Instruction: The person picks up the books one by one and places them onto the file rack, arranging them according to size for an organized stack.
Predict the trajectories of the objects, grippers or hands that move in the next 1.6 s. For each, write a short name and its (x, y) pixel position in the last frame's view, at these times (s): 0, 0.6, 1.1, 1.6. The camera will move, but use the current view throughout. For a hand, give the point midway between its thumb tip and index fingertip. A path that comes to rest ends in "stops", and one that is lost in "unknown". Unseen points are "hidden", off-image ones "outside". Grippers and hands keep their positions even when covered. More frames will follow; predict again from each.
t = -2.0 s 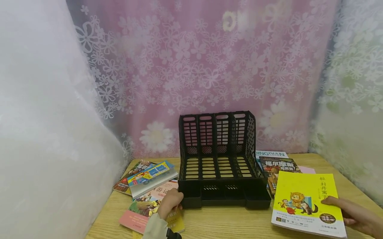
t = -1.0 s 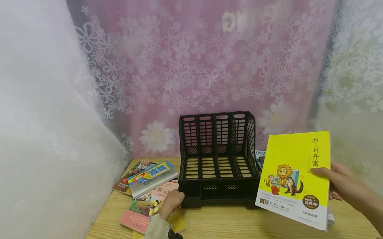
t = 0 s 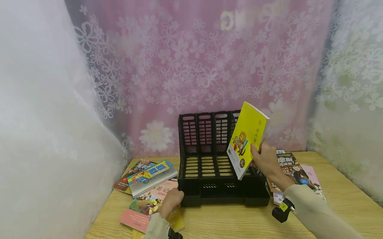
yellow book with lion cover: (247, 139) (238, 140) (236, 140) (233, 145)
right hand: (254, 145) (245, 142) (244, 140) (242, 152)

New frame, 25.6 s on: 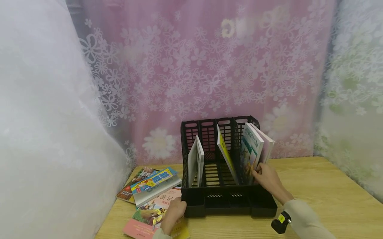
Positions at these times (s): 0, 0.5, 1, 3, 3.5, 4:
blue and yellow cartoon book: (155, 185) (155, 185) (155, 185) (146, 196) (139, 203) (142, 204)
right hand: (258, 171) (274, 189) (274, 204) (277, 201) stops

